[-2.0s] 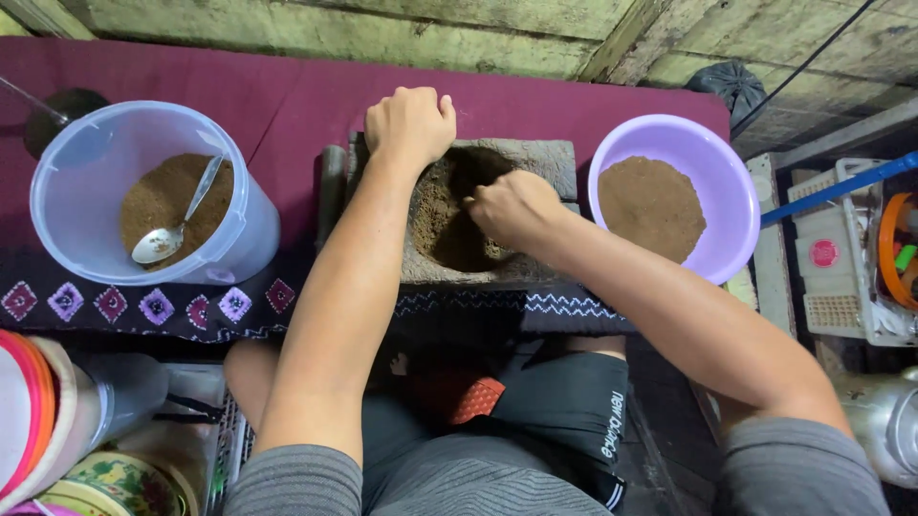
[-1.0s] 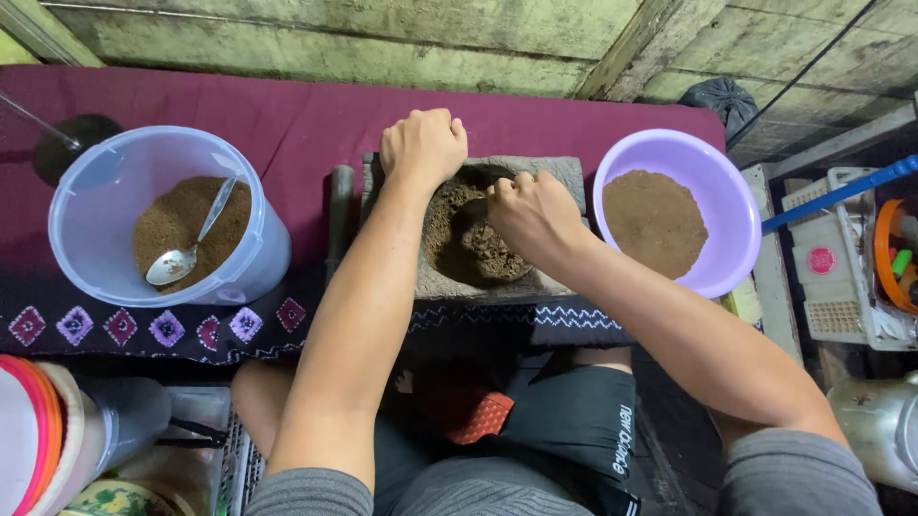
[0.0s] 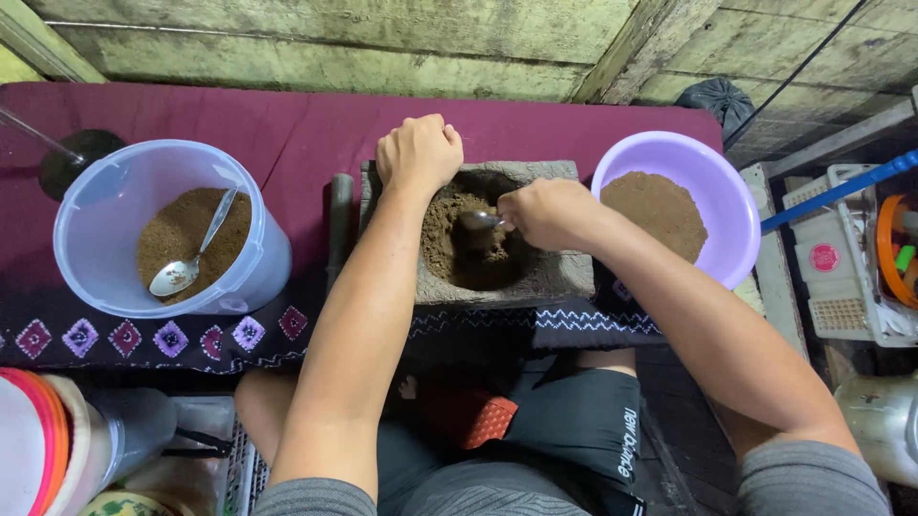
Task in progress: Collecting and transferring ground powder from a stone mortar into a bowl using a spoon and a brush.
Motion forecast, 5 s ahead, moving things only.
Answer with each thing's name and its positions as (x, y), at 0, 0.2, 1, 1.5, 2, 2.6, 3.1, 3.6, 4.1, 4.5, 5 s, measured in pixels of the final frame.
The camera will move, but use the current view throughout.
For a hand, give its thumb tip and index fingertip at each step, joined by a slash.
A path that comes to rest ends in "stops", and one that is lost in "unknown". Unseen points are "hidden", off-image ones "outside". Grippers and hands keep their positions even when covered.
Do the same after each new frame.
small metal spoon: (496, 221) (506, 216) (482, 260) (509, 255) (507, 273) (490, 250) (474, 230) (492, 247) (498, 201) (486, 238) (496, 230)
right hand: (517, 216)/(514, 221) (526, 212)/(527, 217) (502, 252)/(513, 266) (540, 222)/(550, 236) (515, 253)/(530, 261) (456, 206)/(466, 210) (487, 199)/(496, 198) (521, 235)/(505, 240) (535, 205)/(500, 191) (519, 216)/(532, 214) (532, 212)/(520, 223)

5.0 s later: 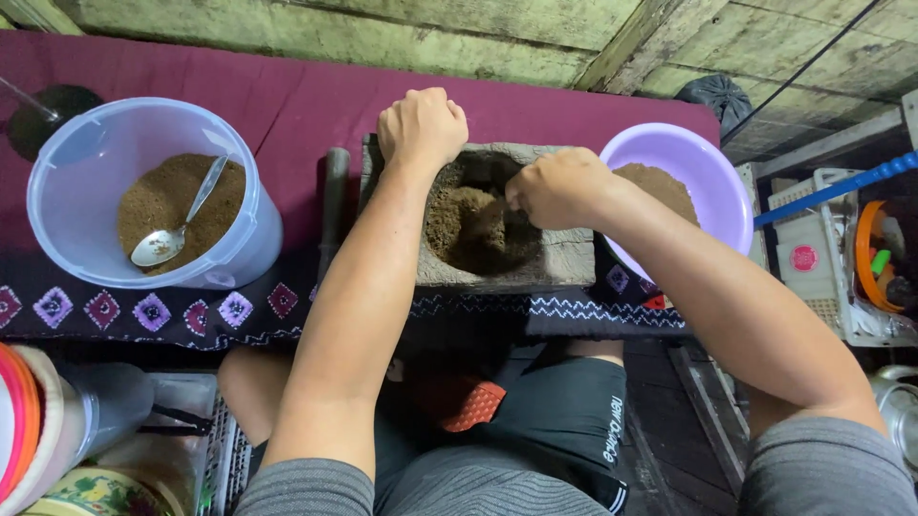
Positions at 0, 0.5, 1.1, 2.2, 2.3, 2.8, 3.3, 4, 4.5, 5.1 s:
small metal spoon: (499, 211) (508, 181) (507, 257) (515, 242) (512, 216) (482, 210) (530, 215) (484, 256) (502, 256) (488, 207)
right hand: (537, 193)/(524, 204) (535, 175)/(529, 175) (527, 238)/(538, 238) (535, 216)/(533, 233) (537, 198)/(548, 212) (507, 213)/(498, 209) (547, 210)/(557, 218) (504, 242)/(507, 253) (529, 248)/(532, 265) (483, 231)/(480, 245)

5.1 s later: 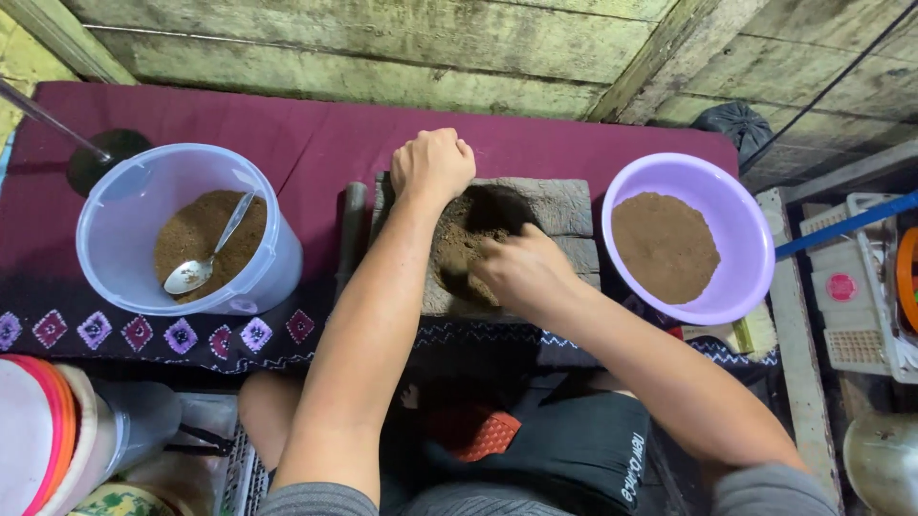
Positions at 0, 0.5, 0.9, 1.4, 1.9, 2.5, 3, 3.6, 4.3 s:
small metal spoon: (498, 239) (488, 202) (490, 207) (496, 233) (501, 256) (520, 235) (504, 263) (477, 292) (526, 244)
left hand: (456, 147)/(452, 157) (457, 148)/(454, 158) (458, 149)/(453, 159) (458, 146)/(457, 155) (458, 148)/(454, 156) (460, 149)/(454, 157) (455, 150)/(453, 155) (459, 148)/(453, 159) (419, 223)/(413, 219)
right hand: (492, 263)/(489, 276) (511, 205)/(507, 200) (515, 207)/(508, 201) (523, 258)/(528, 259) (514, 264)/(514, 256) (543, 236)/(539, 227) (524, 251)/(519, 243) (501, 281)/(501, 288) (539, 247)/(534, 245)

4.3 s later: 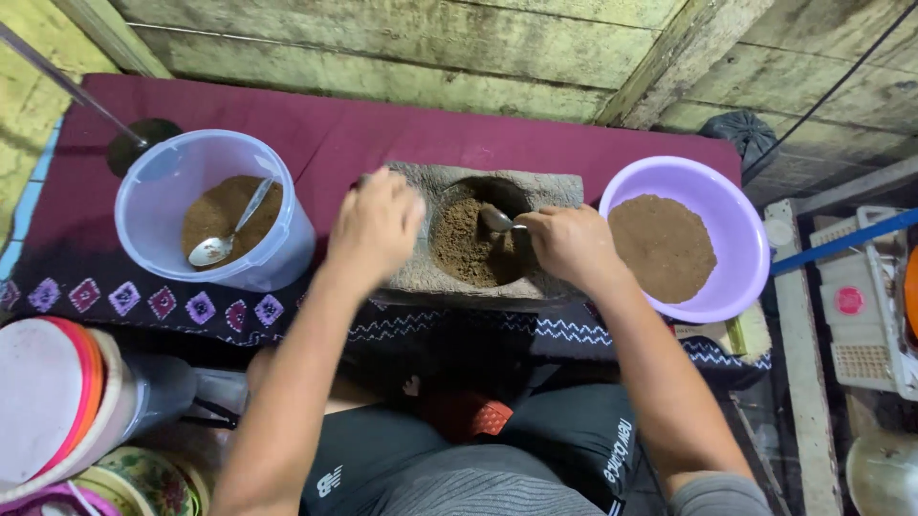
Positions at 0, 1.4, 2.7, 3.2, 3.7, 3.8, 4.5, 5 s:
small metal spoon: (514, 224) (501, 255) (501, 255) (501, 255) (501, 255) (501, 255) (506, 242) (475, 212)
paintbrush with red-tipped handle: (720, 334) (720, 334) (575, 216) (443, 177) (459, 187) (509, 158) (604, 176) (552, 252)
left hand: (415, 200)/(413, 199) (411, 253)/(410, 257) (369, 200)/(397, 178) (373, 207)/(383, 186) (366, 208)/(379, 185) (365, 222)/(379, 198) (525, 258)/(522, 239) (466, 191)/(477, 178)
right hand: (533, 231)/(528, 230) (668, 346)/(666, 338) (584, 213)/(597, 197) (446, 167)/(449, 166) (449, 215)/(453, 206) (525, 137)/(519, 155) (605, 201)/(615, 187) (541, 251)/(544, 245)

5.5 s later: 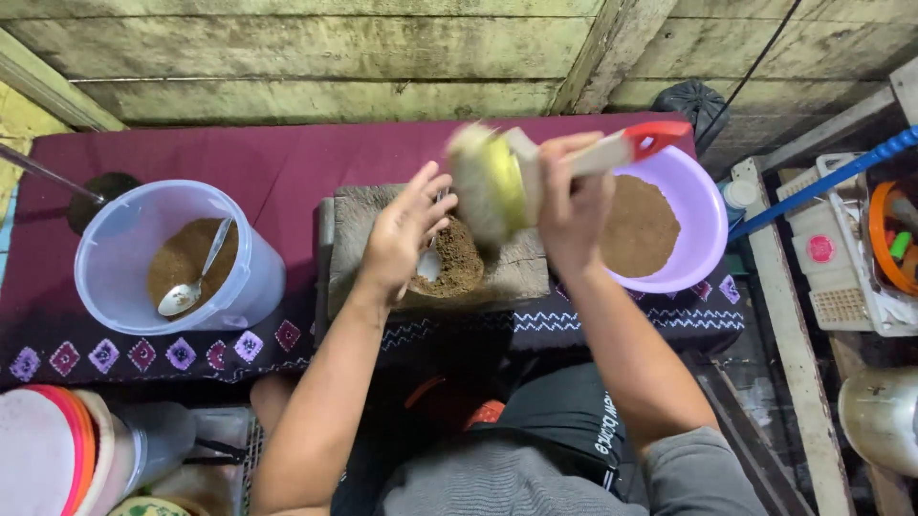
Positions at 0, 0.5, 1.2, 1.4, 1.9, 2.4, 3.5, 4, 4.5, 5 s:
small metal spoon: (432, 239) (431, 247) (433, 260) (443, 234) (432, 254) hidden (433, 229) (433, 229) (451, 220) (464, 261)
paintbrush with red-tipped handle: (545, 168) (488, 173) (418, 176) (358, 165) (400, 181) (477, 206) (714, 302) (649, 289) stops
left hand: (426, 194)/(435, 162) (439, 194)/(391, 166) (432, 163)/(405, 153) (399, 167)/(372, 181) (435, 181)/(399, 167) (471, 230)/(466, 232) (366, 231)/(374, 221) (358, 236)/(353, 195) (351, 244)/(359, 217) (353, 243)/(364, 220)
right hand: (551, 146)/(542, 150) (477, 166)/(471, 159) (467, 197)/(461, 208) (479, 188)/(455, 183) (466, 212)/(449, 195) (461, 253)/(465, 187) (707, 325)/(721, 303) (589, 264)/(568, 271) (464, 232)/(467, 224) (482, 262)/(493, 263)

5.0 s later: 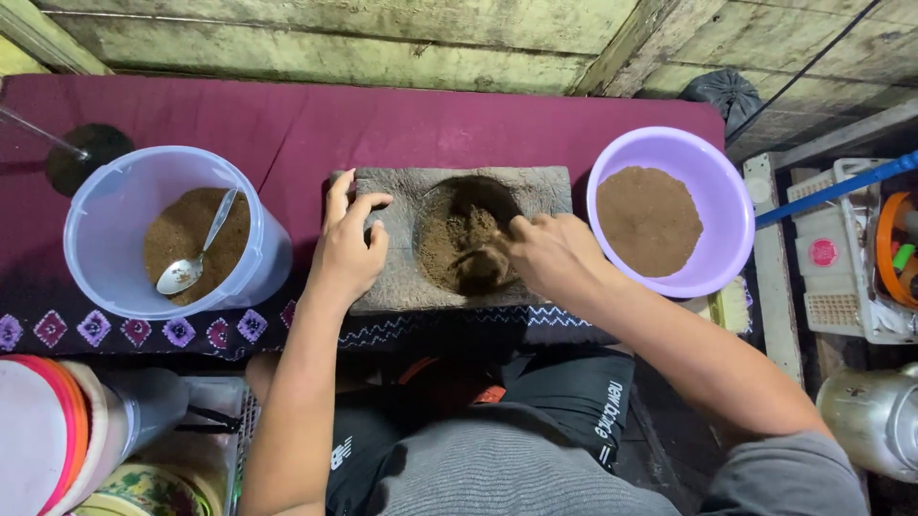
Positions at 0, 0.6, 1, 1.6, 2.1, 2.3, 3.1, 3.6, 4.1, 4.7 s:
small metal spoon: (488, 247) (498, 249) (500, 229) (486, 220) (482, 244) (481, 240) (479, 224) (493, 222) (507, 221) (453, 206)
right hand: (513, 253)/(523, 254) (510, 239)/(525, 236) (526, 223)/(540, 225) (501, 219)/(502, 202) (502, 229)/(513, 244) (471, 213)/(468, 209) (495, 211)/(512, 223) (496, 218)/(507, 212) (532, 223)/(538, 226) (468, 207)/(476, 212)

